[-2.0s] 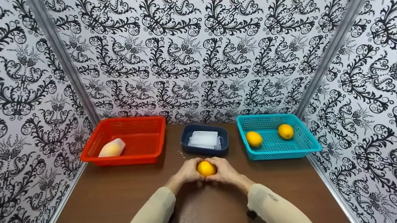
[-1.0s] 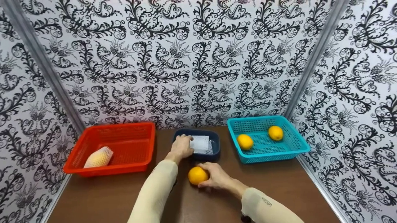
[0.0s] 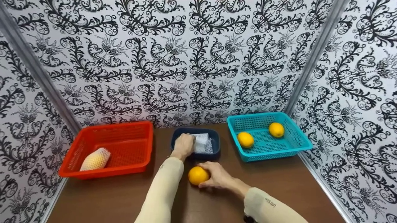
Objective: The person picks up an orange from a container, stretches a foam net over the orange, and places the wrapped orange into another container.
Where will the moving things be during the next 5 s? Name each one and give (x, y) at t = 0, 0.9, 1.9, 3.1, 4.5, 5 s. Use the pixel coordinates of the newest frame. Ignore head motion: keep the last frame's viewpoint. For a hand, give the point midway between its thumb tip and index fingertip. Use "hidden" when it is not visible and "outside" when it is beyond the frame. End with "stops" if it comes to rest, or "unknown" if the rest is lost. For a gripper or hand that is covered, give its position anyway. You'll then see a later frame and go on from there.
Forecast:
orange: (198, 175) (198, 176) (199, 164) stops
white foam net: (199, 142) (192, 135) (196, 153) (197, 168) (199, 164) (200, 162)
left hand: (194, 144) (188, 133) (192, 147) (191, 154) stops
right hand: (198, 177) (200, 178) (206, 153) (208, 156) stops

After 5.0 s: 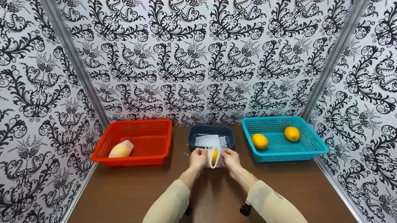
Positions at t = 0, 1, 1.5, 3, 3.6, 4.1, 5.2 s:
left hand: (207, 153) (205, 155) (203, 157) (200, 159) (203, 159) (202, 159) (201, 161)
right hand: (220, 154) (222, 156) (221, 155) (222, 155) (220, 156) (217, 159) (210, 159)

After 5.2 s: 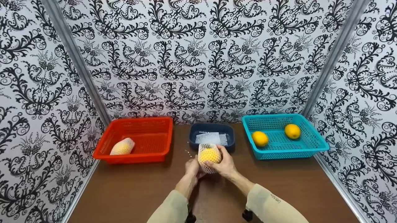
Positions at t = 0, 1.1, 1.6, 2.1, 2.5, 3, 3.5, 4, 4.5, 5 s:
orange: (209, 157) (211, 152) (211, 151) (212, 153) (207, 154) (189, 150) (164, 141) (144, 138) (142, 142) (144, 145)
white foam net: (209, 158) (211, 153) (211, 151) (211, 153) (207, 155) (189, 150) (164, 141) (145, 138) (142, 141) (144, 144)
left hand: (201, 158) (208, 152) (206, 151) (207, 153) (208, 155) (189, 150) (163, 141) (144, 138) (142, 144) (144, 150)
right hand: (211, 156) (215, 149) (215, 149) (216, 151) (212, 153) (201, 156) (182, 160) (176, 161) (165, 158) (162, 157)

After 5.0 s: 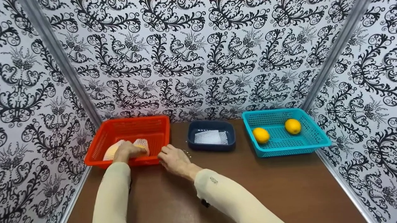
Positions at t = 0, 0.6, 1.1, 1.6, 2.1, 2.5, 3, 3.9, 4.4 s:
orange: (140, 149) (132, 150) (134, 150) (131, 153) stops
white foam net: (141, 147) (132, 149) (135, 149) (131, 150) stops
left hand: (140, 153) (130, 149) (137, 149) (157, 144) (171, 146) (190, 148) (217, 153) (258, 153) (266, 151)
right hand: (161, 161) (160, 160) (165, 164) (181, 159) (205, 145) (228, 136) (258, 135) (284, 131) (269, 132)

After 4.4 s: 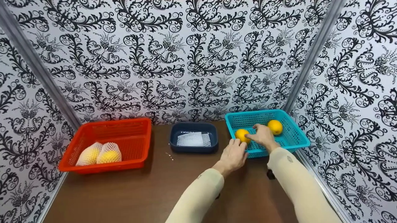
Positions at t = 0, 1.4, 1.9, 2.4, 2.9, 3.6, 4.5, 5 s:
orange: (243, 136) (242, 133) (241, 133) (227, 135) (212, 149) (201, 169) (199, 172) (199, 172)
left hand: (247, 152) (244, 154) (230, 148) (226, 144) (213, 153) (201, 172) (192, 173) (188, 149)
right hand: (251, 133) (244, 134) (242, 132) (226, 135) (212, 150) (201, 170) (197, 174) (198, 174)

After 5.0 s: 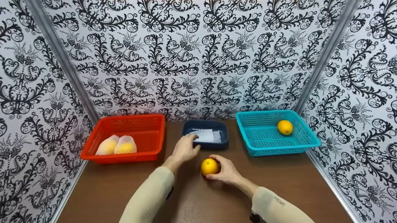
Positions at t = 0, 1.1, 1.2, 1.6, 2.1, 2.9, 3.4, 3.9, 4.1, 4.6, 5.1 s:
white foam net: (203, 136) (206, 135) (206, 135) (207, 135) (208, 131) (206, 144) (205, 153) (205, 156) (206, 160) (209, 158) (209, 156)
left hand: (200, 144) (204, 140) (202, 140) (203, 138) (206, 129) (204, 143) (204, 150) (197, 147) (199, 148) (208, 152) (204, 149)
right hand: (209, 168) (216, 169) (215, 169) (216, 168) (217, 162) (215, 148) (210, 154) (216, 150) (216, 152) (214, 150) (213, 150)

